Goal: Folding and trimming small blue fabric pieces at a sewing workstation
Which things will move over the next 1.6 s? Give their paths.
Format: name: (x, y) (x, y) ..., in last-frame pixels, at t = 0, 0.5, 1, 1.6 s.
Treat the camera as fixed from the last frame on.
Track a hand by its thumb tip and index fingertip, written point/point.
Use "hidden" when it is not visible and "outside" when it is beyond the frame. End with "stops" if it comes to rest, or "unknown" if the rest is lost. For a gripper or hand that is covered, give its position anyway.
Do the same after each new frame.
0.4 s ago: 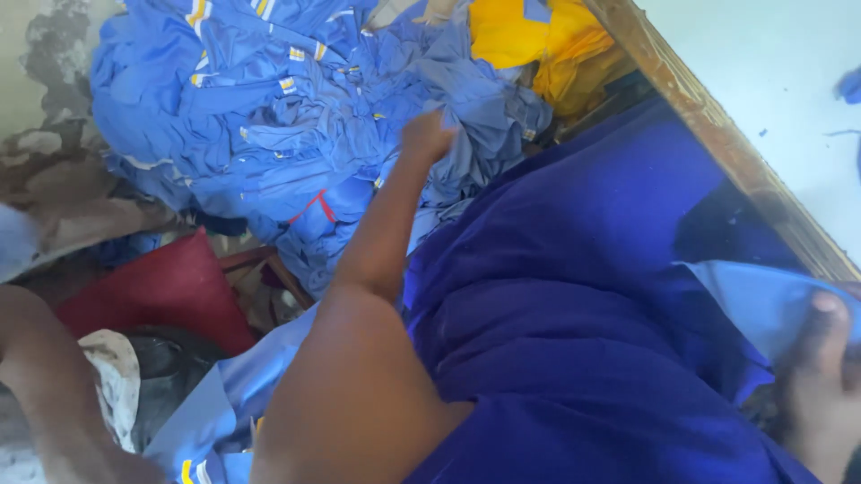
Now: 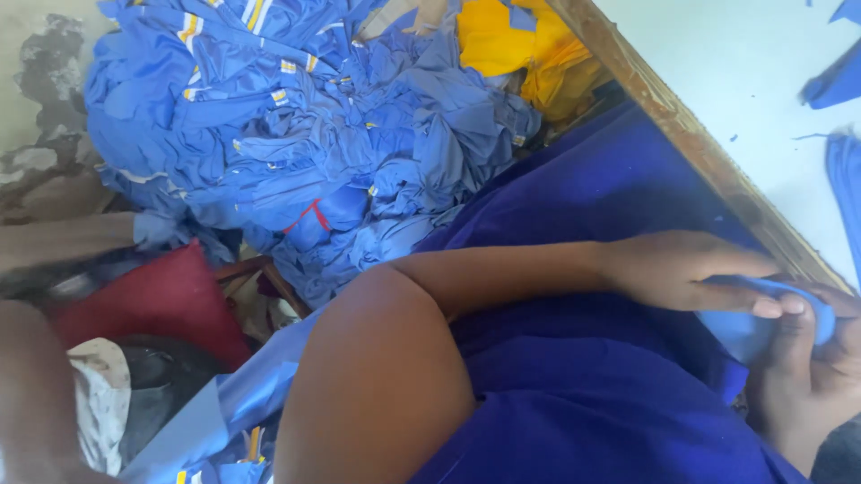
small light blue fabric piece: (760, 316) (760, 281) outside outside
left hand: (766, 308)/(758, 296) (719, 242)/(723, 243) outside outside/(852, 155)
right hand: (803, 297)/(800, 294) (829, 278)/(819, 279) outside outside

